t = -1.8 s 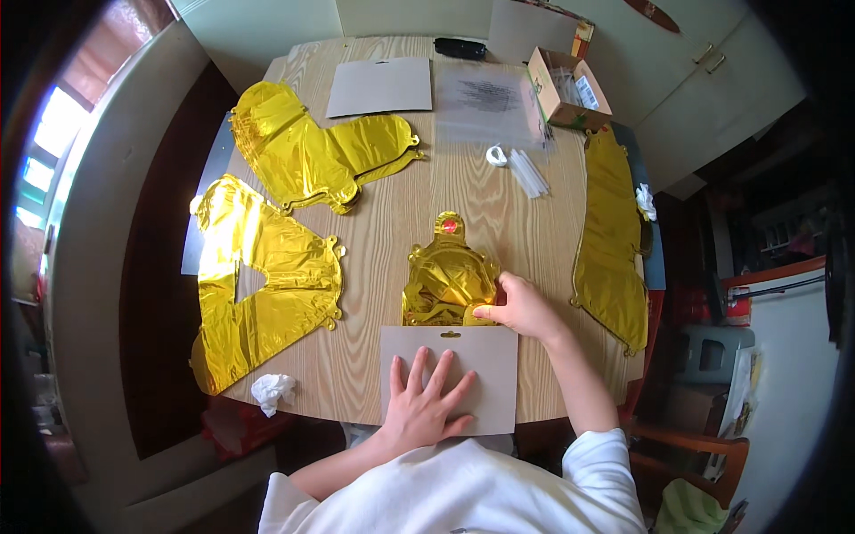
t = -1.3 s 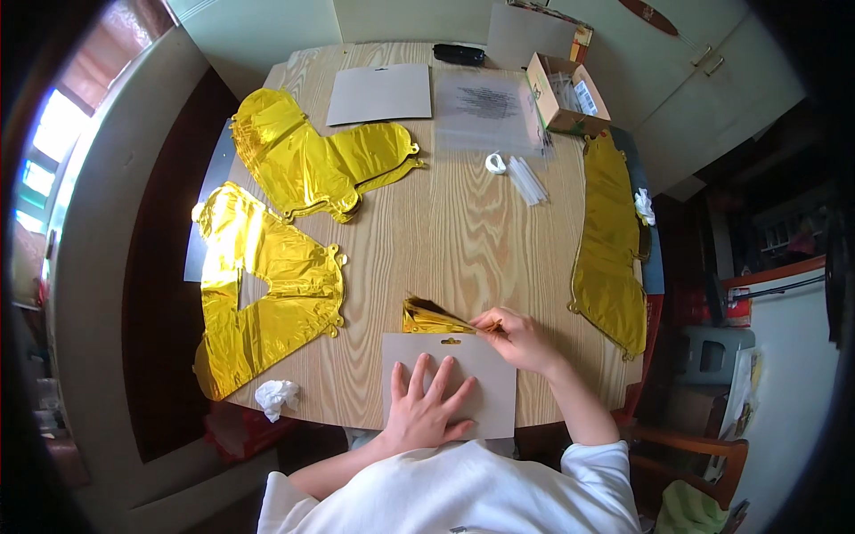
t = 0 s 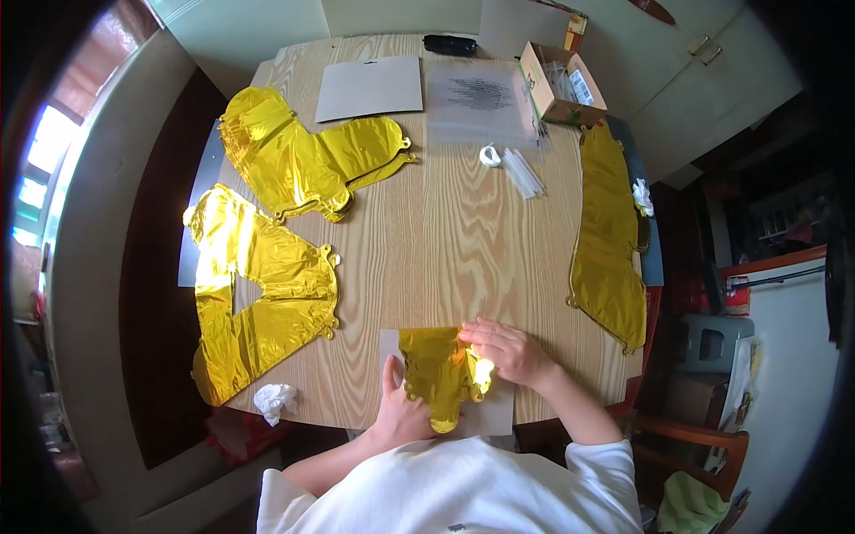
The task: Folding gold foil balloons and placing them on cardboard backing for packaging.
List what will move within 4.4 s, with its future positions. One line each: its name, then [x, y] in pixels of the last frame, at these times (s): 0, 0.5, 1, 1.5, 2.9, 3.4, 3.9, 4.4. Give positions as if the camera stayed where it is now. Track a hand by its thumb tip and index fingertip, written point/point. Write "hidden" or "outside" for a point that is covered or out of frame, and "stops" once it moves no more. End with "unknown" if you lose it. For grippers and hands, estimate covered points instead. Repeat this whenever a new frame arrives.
left hand: [457, 417]/[458, 377] [418, 410]/[420, 386] [409, 369]/[435, 340] [402, 383]/[420, 345] [432, 380]/[424, 324] [424, 366]/[409, 306] [461, 363]/[483, 325] [450, 359]/[483, 326]
right hand: [481, 348]/[478, 348] [475, 360]/[475, 355] [476, 363]/[472, 357] [480, 372]/[475, 366] [467, 380]/[481, 331] [467, 393]/[481, 327] [474, 389]/[493, 333] [442, 407]/[454, 362]

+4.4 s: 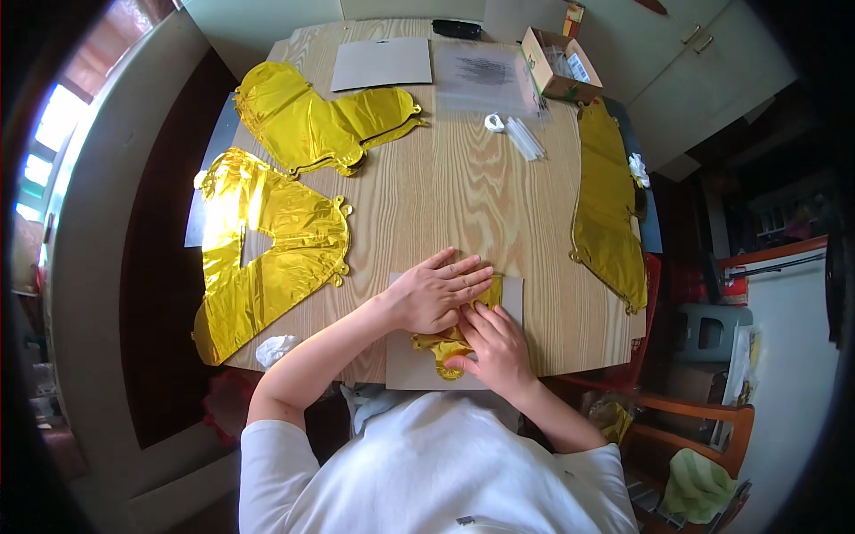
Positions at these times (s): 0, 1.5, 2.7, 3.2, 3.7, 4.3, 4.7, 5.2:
folded gold foil balloons: [449, 323] [451, 309] [457, 308] [458, 309] [457, 311] [454, 310] stops
right hand: [449, 362]/[461, 314] [454, 331]/[457, 326] [463, 390]/[468, 345] [487, 331]/[486, 310] [479, 344]/[478, 293] [483, 348]/[482, 286] stops

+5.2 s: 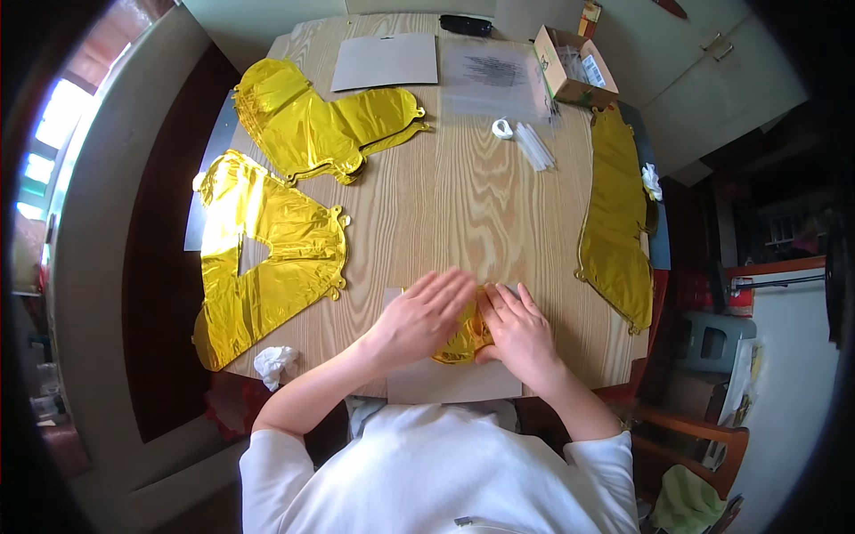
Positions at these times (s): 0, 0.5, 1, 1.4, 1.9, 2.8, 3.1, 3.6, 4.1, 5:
folded gold foil balloons: [449, 324] [453, 323] [453, 329] [453, 334] [449, 346] [375, 328] [318, 299] [405, 321] [450, 327] [451, 324]
cardboard backing card printed FALL: [454, 346] [454, 344] [513, 400] [630, 344] [611, 306] [569, 262] [485, 309] [460, 313] [460, 320] [459, 320]
left hand: [458, 328]/[469, 283] [470, 333]/[491, 294] [472, 331]/[494, 294] [468, 345]/[488, 310] [468, 397]/[482, 329] [319, 321]/[354, 309] [271, 311]/[295, 292] [368, 315]/[399, 307] [420, 316]/[442, 314] [451, 366]/[434, 298]
right hand: [480, 357]/[485, 297] [456, 402]/[456, 384] [531, 437]/[534, 437] [668, 389]/[672, 384] [658, 337]/[660, 324] [597, 309]/[615, 284] [460, 361]/[446, 335] [509, 330]/[511, 298] [474, 326]/[477, 274] [471, 328]/[477, 271]

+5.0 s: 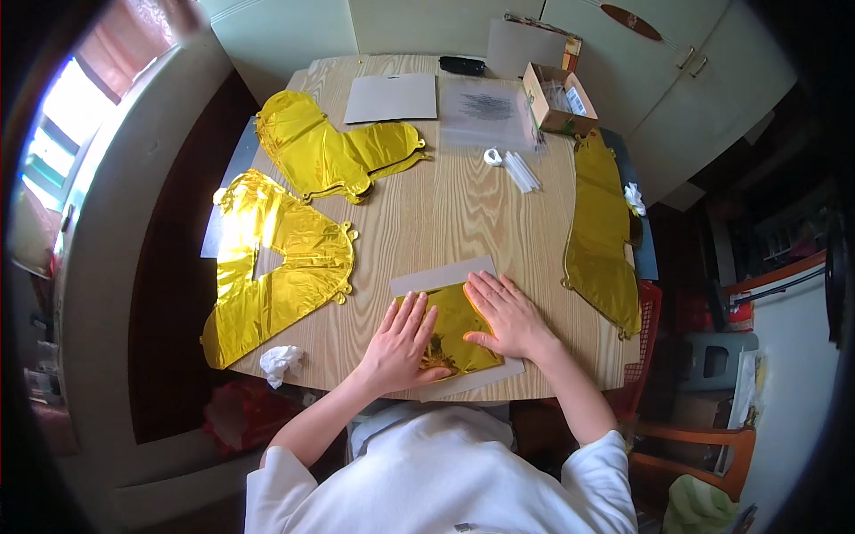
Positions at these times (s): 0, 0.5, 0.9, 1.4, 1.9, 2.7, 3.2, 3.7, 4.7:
folded gold foil balloons: [448, 331] [449, 333] [446, 332] [416, 362] [411, 362] [380, 356] [383, 345] [384, 343] [403, 354]
cardboard backing card printed FALL: [456, 328] [456, 330] [454, 329] [424, 357] [421, 356] [391, 350] [389, 336] [391, 333] [414, 348]
clear plastic bag with warning text: [486, 113] [486, 113] [486, 113] [486, 113] [486, 113] [486, 113] [484, 111] [489, 110] [474, 230]
left hand: [448, 370]/[432, 307] [445, 385]/[431, 308] [430, 385]/[415, 305] [389, 409]/[390, 408] [398, 399]/[411, 398] [369, 393]/[373, 383] [372, 382]/[378, 375] [368, 376]/[375, 379] [384, 386]/[393, 379]
right hand: [467, 336]/[471, 283] [489, 366]/[472, 285] [495, 368]/[471, 285] [466, 395]/[434, 312] [475, 272]/[479, 232] [484, 124]/[496, 105] [483, 131]/[490, 127] [485, 130]/[493, 131] [448, 264]/[459, 263]

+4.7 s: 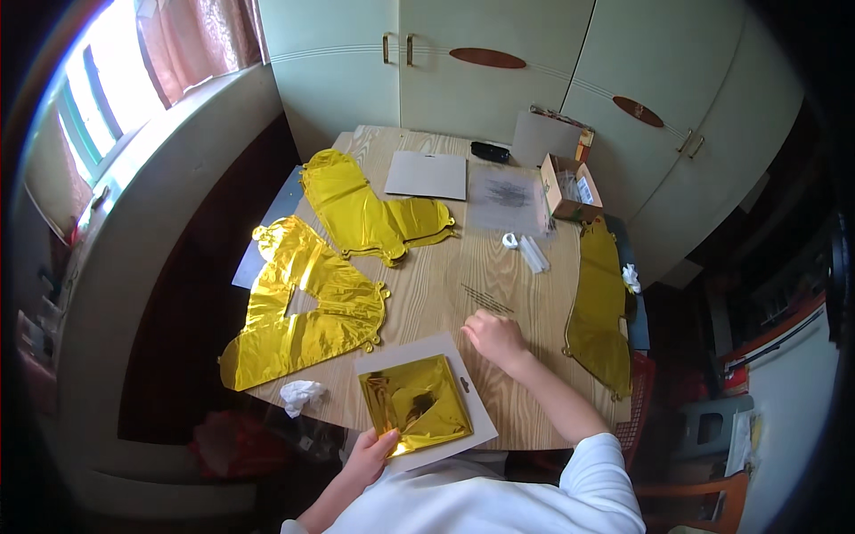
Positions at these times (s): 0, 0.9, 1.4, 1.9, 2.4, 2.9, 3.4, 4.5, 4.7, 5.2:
folded gold foil balloons: [415, 405] [411, 388] [416, 386] [417, 385] [411, 420] [428, 408] [430, 399] [435, 401] [435, 402] [436, 393]
cardboard backing card printed FALL: [425, 400] [416, 384] [422, 382] [429, 380] [417, 413] [430, 404] [432, 397] [434, 398] [434, 399] [435, 391]
clear plastic bag with warning text: [492, 299] [492, 332] [484, 338] [470, 345] [448, 373] [447, 384] [435, 392] stops
left hand: [394, 431]/[403, 427] [400, 419]/[408, 416] [408, 416]/[417, 417] [416, 420]/[425, 413] [387, 447]/[396, 443] [403, 436]/[411, 438] [411, 433]/[417, 439] [413, 445]/[428, 446] stops
right hand: [464, 329]/[473, 329] [455, 352]/[458, 349] [449, 356]/[453, 354] [434, 372]/[436, 374] [419, 410]/[420, 409] [425, 416]/[426, 416] [422, 428]/[423, 427] [431, 447]/[421, 428] [429, 445]/[421, 428] [425, 435]/[427, 414]

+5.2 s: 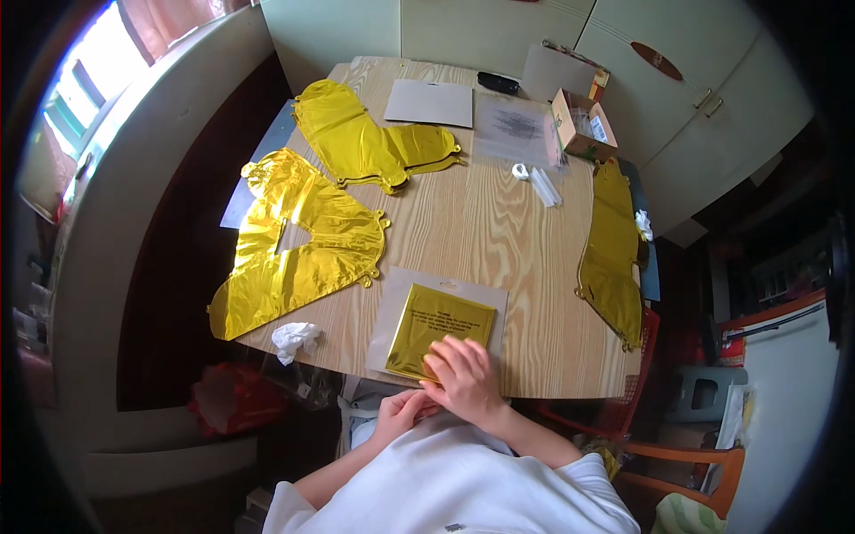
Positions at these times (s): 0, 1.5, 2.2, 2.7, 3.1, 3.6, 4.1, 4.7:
folded gold foil balloons: [441, 334] [467, 300] [479, 285] [474, 287] [468, 292] [467, 297] [460, 298] [456, 299]
cardboard backing card printed FALL: [440, 331] [465, 305] [479, 295] [477, 295] [468, 301] [462, 301] [457, 297] [454, 293]
clear plastic bag with warning text: [440, 331] [468, 305] [484, 295] [478, 295] [469, 302] [462, 303] [457, 301] [454, 297]
small white ribbon roll: [520, 171] [520, 171] [507, 180] [448, 299] hidden hidden hidden hidden
left hand: [420, 393]/[435, 392] [407, 304]/[414, 284] [411, 284]/[412, 277] [413, 298]/[412, 292] [420, 311]/[416, 304] [421, 329]/[422, 306] [412, 334]/[418, 306] [477, 348]/[497, 304]
right hand: [429, 381]/[431, 357] [515, 307]/[507, 292] [514, 182]/[510, 180] [476, 320]/[465, 312] [459, 344]/[457, 314] [423, 349]/[453, 322] [458, 379]/[466, 358] [535, 209]/[539, 205]

